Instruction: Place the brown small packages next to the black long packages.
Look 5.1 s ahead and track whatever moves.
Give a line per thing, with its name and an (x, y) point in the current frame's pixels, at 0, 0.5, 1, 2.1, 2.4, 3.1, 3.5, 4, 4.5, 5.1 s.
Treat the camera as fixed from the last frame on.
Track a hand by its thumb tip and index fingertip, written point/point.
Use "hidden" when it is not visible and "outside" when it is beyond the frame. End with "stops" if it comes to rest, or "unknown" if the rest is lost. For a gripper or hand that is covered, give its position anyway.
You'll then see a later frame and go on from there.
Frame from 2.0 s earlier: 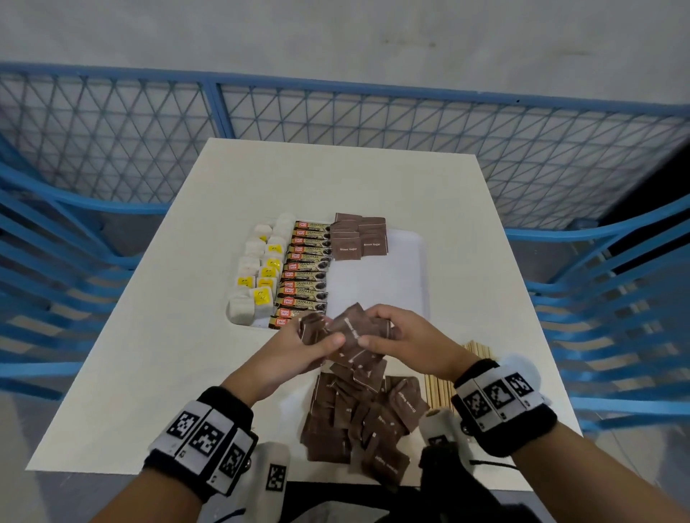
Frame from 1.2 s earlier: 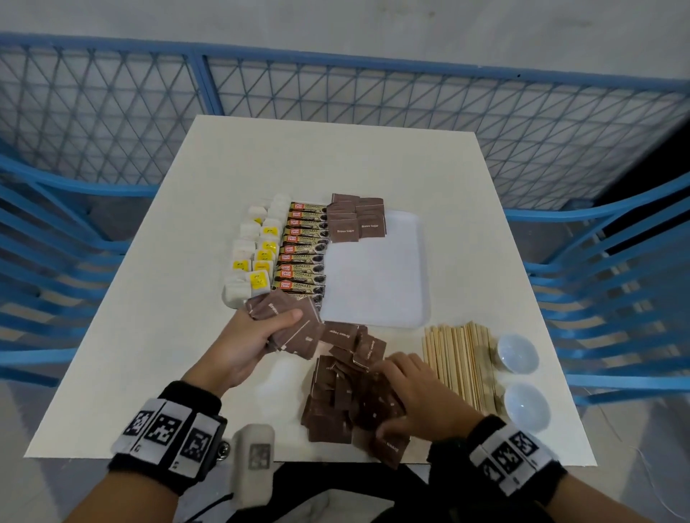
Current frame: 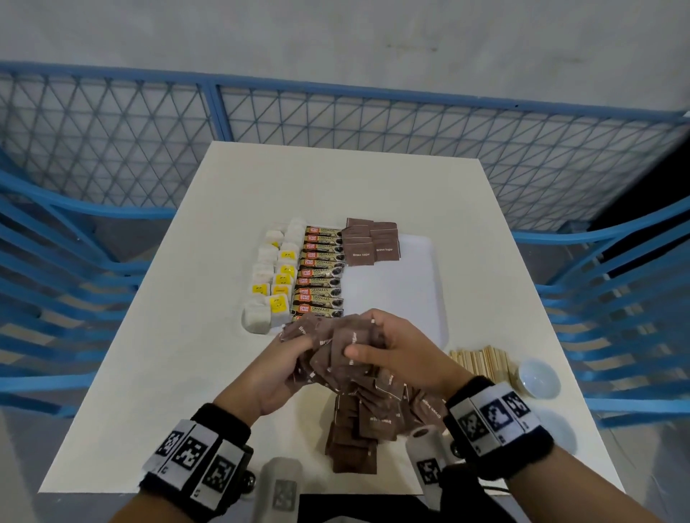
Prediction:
bunch of brown sugar packets: (329, 347) (300, 340) (324, 309) (306, 289) (307, 286) (313, 286) (294, 289) (283, 291) (278, 293) (285, 286)
brown sugar packet: hidden hidden (386, 299) (387, 251) (386, 251) (384, 236) stops
brown sugar packet: hidden hidden hidden hidden hidden hidden (344, 263) (364, 265) (358, 259) (357, 256)
left hand: (332, 329)/(343, 327) (323, 346)/(330, 328) (345, 323)/(340, 295) (316, 294)/(321, 274) (323, 285)/(320, 274) (327, 286)/(323, 270) (307, 289)/(305, 271) (297, 287)/(296, 273) (291, 291)/(293, 276) (307, 282)/(299, 275)
right hand: (350, 351)/(348, 333) (318, 333)/(332, 330) (379, 299)/(377, 298) (392, 258)/(402, 250) (389, 255)/(400, 248) (330, 277)/(340, 277) (349, 258)/(343, 257) (369, 264)/(361, 258) (362, 258)/(364, 251) (353, 266)/(355, 245)

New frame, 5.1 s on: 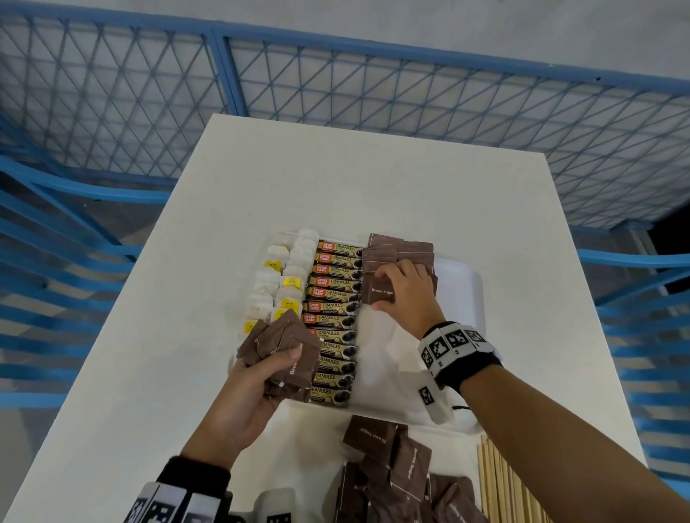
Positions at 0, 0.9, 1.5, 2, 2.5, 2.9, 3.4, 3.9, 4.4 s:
bunch of brown sugar packets: (279, 353) (299, 349) (295, 354) (298, 353) (309, 355) (311, 368) (301, 376) (298, 373) (306, 370)
brown sugar packet: hidden (319, 344) (385, 318) (419, 293) stops
brown sugar packet: hidden hidden (309, 333) (311, 333) (323, 333) (333, 343) (381, 311) (376, 302) (377, 296)
left hand: (308, 362)/(301, 325) (322, 349)/(316, 319) (309, 350)/(308, 321) (313, 350)/(311, 325) (324, 350)/(323, 329) (333, 360)/(334, 336) (309, 373)/(320, 346) (316, 368)/(323, 357) (328, 362)/(331, 348)
right hand: (373, 301)/(378, 273) (326, 348)/(336, 334) (391, 326)/(388, 319) (424, 298)/(432, 301) (414, 292)/(426, 288) (344, 350)/(346, 349) (387, 319)/(395, 318) (381, 305)/(394, 297) (352, 306)/(356, 317)

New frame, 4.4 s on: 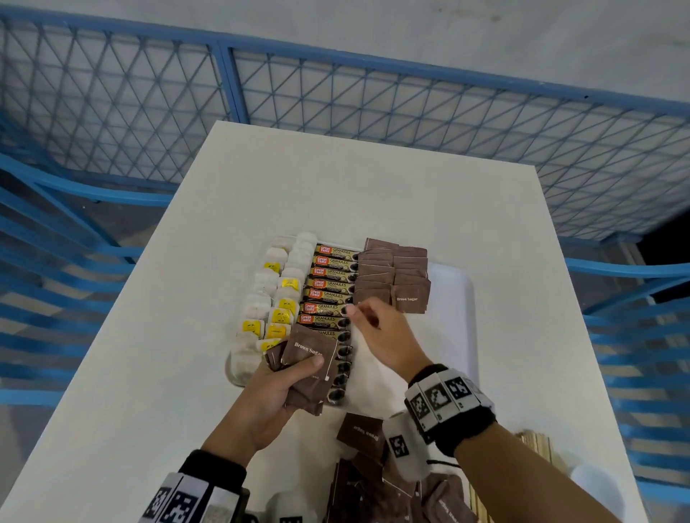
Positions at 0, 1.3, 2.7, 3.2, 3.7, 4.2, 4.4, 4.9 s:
brown sugar packet: (309, 349) (373, 314) stops
brown sugar packet: hidden hidden (401, 315) (411, 303) (409, 304) (408, 306) (408, 306) hidden
brown sugar packet: hidden hidden (317, 378) (323, 367) (329, 358) (341, 357) (358, 346) (410, 316)
left hand: (323, 358)/(327, 345) (309, 360)/(314, 332) (319, 373)/(321, 340) (321, 363)/(323, 340) (326, 354)/(324, 336) (329, 352)/(330, 338) (322, 363)/(326, 340) (320, 364)/(318, 339)
right hand: (348, 306)/(351, 317) (380, 317)/(388, 309) (403, 322)/(406, 325) (415, 307)/(426, 306) (406, 302)/(422, 293) (339, 367)/(343, 360) (364, 354)/(359, 348) (418, 322)/(423, 323)

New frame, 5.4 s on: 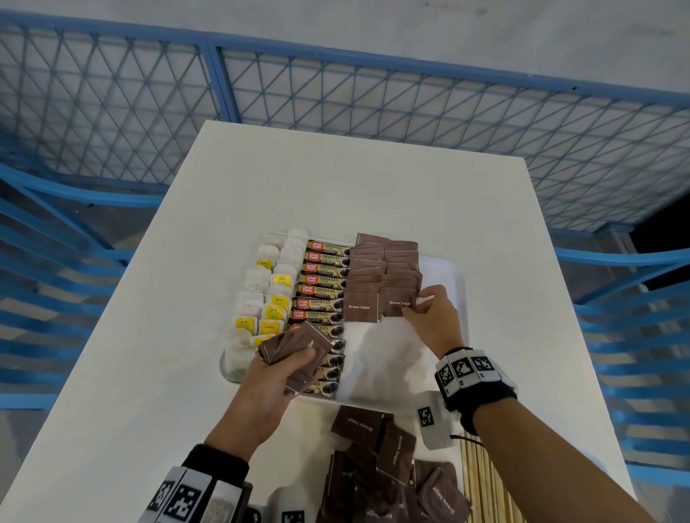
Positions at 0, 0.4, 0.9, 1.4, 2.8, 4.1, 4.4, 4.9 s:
bunch of brown sugar packets: (295, 354) (309, 353) (295, 354) (297, 353) (289, 353) (305, 342) (301, 346) (306, 349)
brown sugar packet: hidden hidden (354, 332) (400, 307) (398, 304) (398, 304) (398, 304) hidden
brown sugar packet: hidden hidden hidden hidden hidden (343, 357) (388, 325) (398, 314)
left hand: (314, 352)/(312, 333) (325, 351)/(323, 335) (313, 351)/(319, 338) (316, 352)/(315, 334) (305, 346)/(306, 330) (332, 350)/(326, 334) (313, 340)/(322, 334) (321, 349)/(320, 333)
right hand: (406, 306)/(420, 297) (349, 323)/(346, 324) (363, 336)/(363, 332) (407, 309)/(415, 310) (371, 323)/(375, 321) (352, 353)/(350, 351) (395, 330)/(400, 327) (404, 317)/(415, 314)

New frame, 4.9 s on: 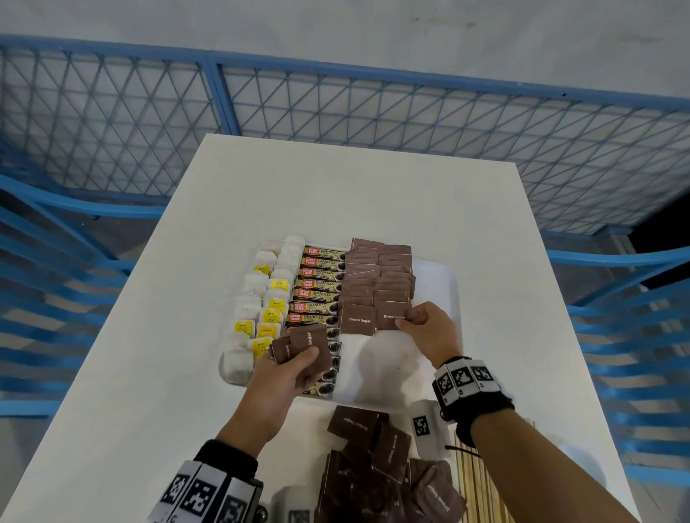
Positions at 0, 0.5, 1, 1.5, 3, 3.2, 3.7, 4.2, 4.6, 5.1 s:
bunch of brown sugar packets: (301, 349) (319, 353) (309, 362) (315, 355) (302, 356) (302, 361) (305, 360) hidden hidden hidden
brown sugar packet: hidden (329, 350) (371, 343) (393, 325) stops
brown sugar packet: hidden hidden hidden hidden (349, 351) (359, 334) (355, 331) (360, 326) (360, 326) hidden
brown sugar packet: hidden hidden hidden hidden hidden hidden hidden (341, 354) (359, 342) (359, 335)
left hand: (316, 349)/(315, 334) (333, 356)/(327, 337) (318, 357)/(334, 342) (328, 350)/(337, 341) (319, 359)/(327, 347) (310, 354)/(321, 344) (305, 349)/(323, 339) (336, 353)/(338, 341) (357, 345)/(355, 335) (353, 333)/(346, 319)
right hand: (398, 318)/(409, 316) (359, 319)/(358, 312) (380, 347)/(380, 340) (399, 329)/(408, 329) (358, 356)/(364, 349) (367, 339)/(376, 335) (363, 334)/(377, 327) (388, 342)/(408, 318) (394, 334)/(414, 312) (391, 328)/(412, 307)

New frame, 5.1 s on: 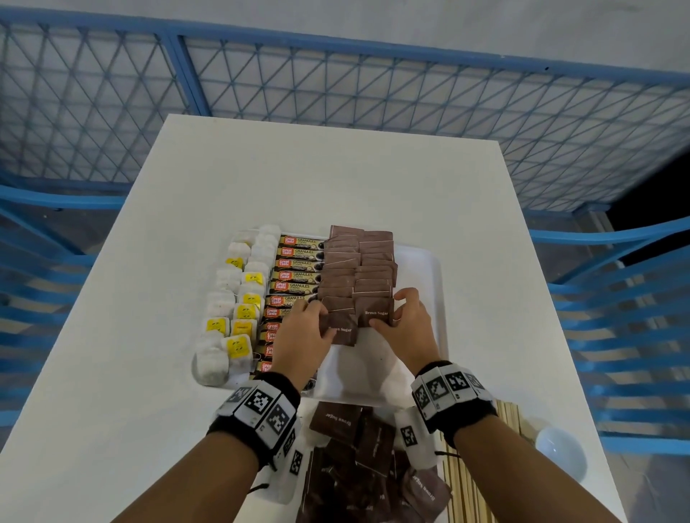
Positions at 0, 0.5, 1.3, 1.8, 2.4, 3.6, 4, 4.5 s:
handful of brown sugar packets: hidden hidden hidden (294, 466) (232, 470) (309, 475) (313, 486) (304, 458)
left hand: (334, 326)/(326, 312) (315, 373)/(318, 366) (321, 438)/(322, 441) (313, 491)/(300, 465) (238, 483)/(262, 448) (333, 491)/(337, 422) (327, 505)/(336, 434) (290, 469)/(293, 421)
right hand: (374, 318)/(394, 296) (394, 346)/(404, 332) (388, 438)/(378, 429) (307, 473)/(325, 459) (324, 500)/(321, 445) (313, 476)/(320, 435) (324, 512)/(332, 409) (362, 442)/(349, 437)

